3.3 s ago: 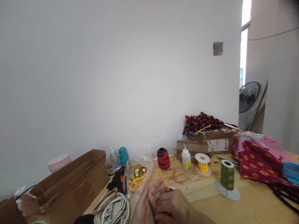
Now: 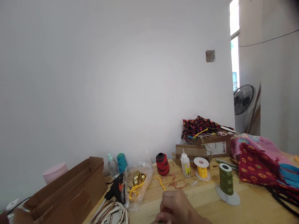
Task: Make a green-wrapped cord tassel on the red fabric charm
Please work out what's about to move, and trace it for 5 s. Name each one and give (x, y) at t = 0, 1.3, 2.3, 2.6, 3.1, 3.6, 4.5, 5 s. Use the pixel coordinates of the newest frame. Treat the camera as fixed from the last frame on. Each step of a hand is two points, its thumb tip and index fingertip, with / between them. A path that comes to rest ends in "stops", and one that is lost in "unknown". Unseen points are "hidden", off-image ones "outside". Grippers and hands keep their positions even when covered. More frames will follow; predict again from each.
olive green thread bundle: hidden (147, 221) (145, 213) (150, 216) (151, 218) (149, 217) (158, 222) (160, 219)
right hand: (155, 218)/(162, 214) (161, 215)/(162, 219) outside outside outside outside (161, 203)/(161, 206) (161, 211)/(160, 211)

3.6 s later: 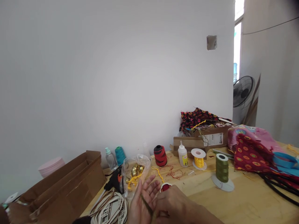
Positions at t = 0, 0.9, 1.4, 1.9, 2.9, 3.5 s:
olive green thread bundle: (147, 205) (155, 210) (157, 207) (151, 210) (142, 202) (143, 202)
left hand: (144, 180)/(153, 176) (155, 186)/(163, 199) unknown
right hand: (158, 219)/(162, 220) (157, 193)/(158, 195) (158, 199)/(158, 200) (162, 203)/(160, 206) (158, 211)/(158, 215) (160, 216)/(160, 220)

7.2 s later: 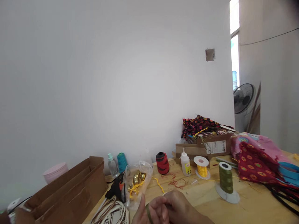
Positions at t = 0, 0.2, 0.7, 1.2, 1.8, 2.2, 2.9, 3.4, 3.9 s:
olive green thread bundle: (149, 215) (147, 214) (145, 212) (144, 210) (153, 214) (157, 221) outside outside (151, 219)
left hand: (147, 191)/(163, 196) (144, 189)/(158, 190) (141, 188)/(151, 183) (134, 189)/(145, 180) (152, 188)/(164, 188) (158, 192)/(164, 202) (162, 199)/outside (140, 191)/(166, 187) (133, 189)/(154, 176)
right hand: (165, 210)/(162, 217) (165, 217)/(161, 220) (162, 218)/outside unknown

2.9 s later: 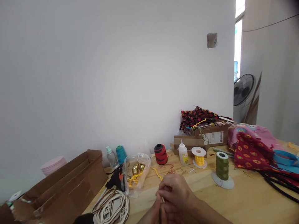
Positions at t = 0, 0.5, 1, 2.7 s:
olive green thread bundle: (160, 214) (152, 213) (149, 206) (149, 200)
left hand: (160, 188)/(186, 216) (138, 181)/(164, 177) (130, 180)/(151, 167) (144, 176)/(157, 178)
right hand: (158, 193)/(160, 193) (164, 199)/(162, 201) (165, 198)/(164, 204) unknown

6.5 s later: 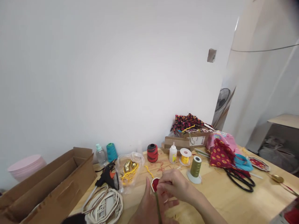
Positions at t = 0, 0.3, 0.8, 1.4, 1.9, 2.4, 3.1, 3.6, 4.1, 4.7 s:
olive green thread bundle: (158, 207) (158, 207) (151, 181) (149, 177) (149, 176) (152, 175) (151, 176) (146, 178) (143, 179) (148, 181)
left hand: (148, 178)/(171, 185) (150, 179)/(175, 190) (134, 166)/(155, 155) (132, 167)/(149, 152) (136, 163)/(155, 152) (141, 166)/(154, 155) (142, 166)/(151, 157) (130, 166)/(145, 153) (125, 168)/(142, 152) (139, 167)/(150, 158)
right hand: (158, 184)/(157, 190) (152, 183)/(152, 186) (156, 171)/(154, 175) (156, 182)/(155, 180) (156, 181)/(156, 183) (156, 178)/(156, 181) (155, 181)/(154, 184) (155, 184)/(156, 188) (159, 179)/(154, 174) (154, 190)/(154, 196)

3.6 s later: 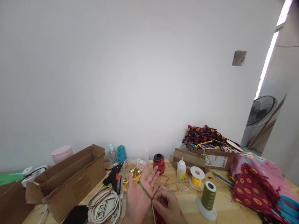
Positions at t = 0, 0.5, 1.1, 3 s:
left hand: (131, 172)/(148, 162) (127, 174)/(145, 161) (140, 176)/(153, 168) (133, 174)/(141, 167)
right hand: (154, 200)/(154, 205) (160, 195)/(155, 188) (151, 207)/(150, 214) (152, 204)/(152, 208)

